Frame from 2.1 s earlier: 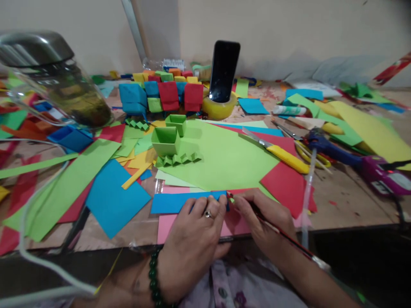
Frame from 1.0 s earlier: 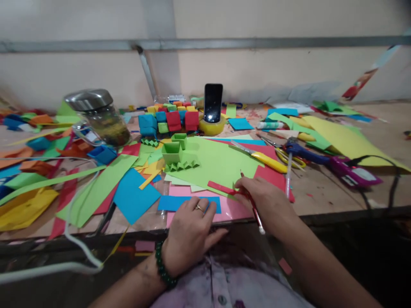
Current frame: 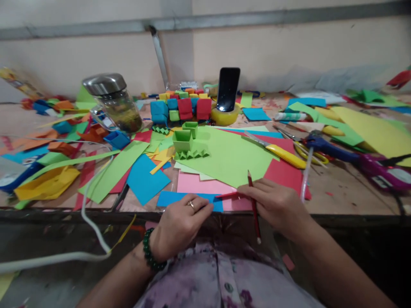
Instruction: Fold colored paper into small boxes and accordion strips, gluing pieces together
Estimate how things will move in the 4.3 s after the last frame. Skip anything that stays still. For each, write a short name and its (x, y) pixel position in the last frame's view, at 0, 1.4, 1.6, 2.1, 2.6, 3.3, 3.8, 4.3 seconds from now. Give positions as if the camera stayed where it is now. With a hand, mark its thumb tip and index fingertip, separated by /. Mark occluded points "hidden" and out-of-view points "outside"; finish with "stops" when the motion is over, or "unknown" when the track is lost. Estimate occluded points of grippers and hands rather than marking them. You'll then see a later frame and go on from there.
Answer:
narrow red paper strip: (231, 196) (240, 182) stops
dark red pencil: (254, 206) (255, 204) (255, 204) (255, 204) (255, 204) (255, 204) (257, 203) (317, 219)
left hand: (205, 213)/(214, 206) (232, 214)/(224, 191) (232, 214)/(224, 191) (232, 211)/(225, 190) (232, 211)/(225, 190) (232, 212)/(225, 190) (231, 211)/(226, 189) (228, 216)/(228, 185)
right hand: (255, 192)/(240, 192) (254, 192)/(240, 186) (254, 192)/(240, 186) (254, 193)/(240, 187) (255, 192)/(241, 186) (256, 191)/(240, 185) (258, 189)/(242, 183) (277, 199)/(270, 196)

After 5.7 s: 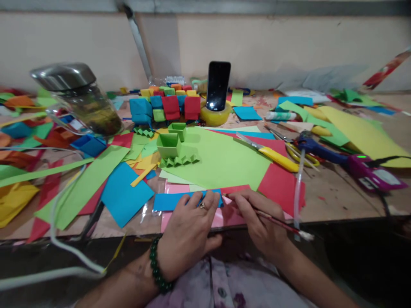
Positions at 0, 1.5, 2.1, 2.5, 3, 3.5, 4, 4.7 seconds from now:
narrow red paper strip: (236, 189) (223, 191) (247, 133) (230, 141) (237, 160) (234, 155) (237, 151) (232, 156)
dark red pencil: (266, 216) (272, 170) (280, 185) stops
wide blue paper strip: (187, 200) (192, 204) (181, 163) stops
left hand: (219, 230)/(221, 193) (211, 216)/(202, 207) (245, 132)/(238, 131) (239, 134)/(239, 139) (245, 149)/(247, 159) (236, 146)/(243, 156) (245, 153)/(247, 156) (243, 151)/(242, 160)
right hand: (240, 199)/(230, 200) (240, 195)/(241, 192) (263, 120)/(258, 119) (243, 139)/(244, 143) (247, 136)/(248, 146) (250, 132)/(251, 147) (255, 127)/(253, 145) (244, 137)/(245, 150)

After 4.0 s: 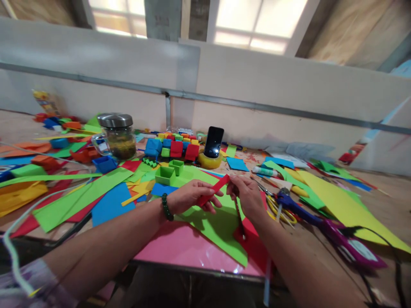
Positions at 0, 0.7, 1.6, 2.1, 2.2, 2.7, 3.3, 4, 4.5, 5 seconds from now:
narrow red paper strip: (214, 190) (210, 193) (205, 200) (204, 202) (204, 202) (208, 194) (207, 196) (215, 196) (214, 201) (213, 193)
left hand: (218, 192)/(222, 196) (218, 191)/(218, 199) (216, 195)/(219, 201) (219, 193)/(219, 200) (219, 192)/(218, 199) (216, 181)/(222, 190) (218, 180)/(218, 195) (214, 197)/(217, 205) (212, 200)/(209, 213) (212, 197)/(215, 202)
right hand: (229, 174)/(228, 188) (220, 180)/(222, 191) (215, 184)/(215, 192) (214, 191)/(210, 193) (213, 194)/(209, 191) (219, 194)/(211, 186) (217, 195)/(213, 185) (218, 193)/(217, 193) (216, 199)/(215, 202) (217, 192)/(215, 196)

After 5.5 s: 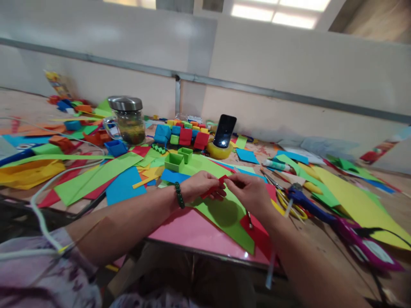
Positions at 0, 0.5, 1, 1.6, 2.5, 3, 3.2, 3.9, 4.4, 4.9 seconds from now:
narrow red paper strip: (221, 182) (220, 180) (221, 180) (222, 180) (224, 167) (227, 165) (227, 168) (226, 178) (223, 180) (218, 185)
left hand: (228, 186)/(226, 191) (231, 172)/(231, 181) (237, 183)/(236, 174) (229, 172)/(231, 183) (232, 178)/(234, 175) (229, 173)/(230, 175) (231, 176)/(227, 179) (229, 181)/(226, 186) stops
right hand: (226, 180)/(224, 183) (231, 176)/(227, 174) (229, 175)/(231, 182) (232, 168)/(236, 182) (229, 172)/(228, 180) (225, 176)/(223, 182) (226, 175)/(227, 180) (230, 171)/(231, 181) (226, 176)/(229, 180) (225, 181)/(223, 183)

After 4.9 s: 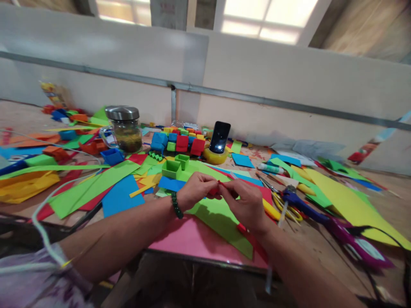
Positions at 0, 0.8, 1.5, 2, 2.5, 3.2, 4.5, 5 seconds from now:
narrow red paper strip: (215, 190) (223, 190) (225, 180) hidden hidden (224, 184) (221, 181) (218, 190)
left hand: (222, 185)/(222, 192) (225, 184)/(232, 193) (232, 184)/(225, 171) (232, 190)/(224, 160) (233, 188)/(223, 164) (230, 185)/(225, 167) (227, 184)/(225, 173) (226, 183)/(223, 193)
right hand: (221, 186)/(220, 188) (223, 181)/(227, 183) (225, 180)/(228, 180) (227, 180)/(229, 189) (224, 182)/(227, 189) (226, 179)/(228, 189) (226, 177)/(229, 187) (224, 182)/(225, 189)

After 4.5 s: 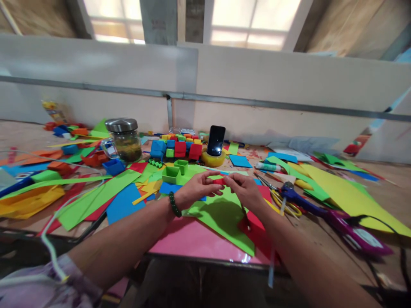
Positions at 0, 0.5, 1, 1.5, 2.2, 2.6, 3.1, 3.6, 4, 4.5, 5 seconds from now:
narrow red paper strip: (219, 182) (216, 192) (221, 183) (218, 179) (216, 186) (214, 187) (215, 185) (215, 184) (217, 185) (220, 187) (223, 185)
left hand: (224, 185)/(223, 175) (223, 184)/(222, 194) (226, 187)/(225, 191) (220, 176)/(216, 178) (224, 183)/(221, 176) (219, 176)/(219, 178) (218, 188)/(221, 169) (218, 185)/(221, 172) (221, 186)/(227, 180) (223, 186)/(222, 197) (228, 188)/(224, 197)
right hand: (223, 178)/(227, 188) (222, 184)/(223, 190) (223, 177)/(226, 187) (221, 180)/(222, 185) (217, 188)/(217, 186) (215, 185)/(218, 189) (217, 182)/(220, 187) (216, 184)/(215, 184) (218, 184)/(218, 184) (221, 182)/(226, 192) (227, 175)/(228, 189)

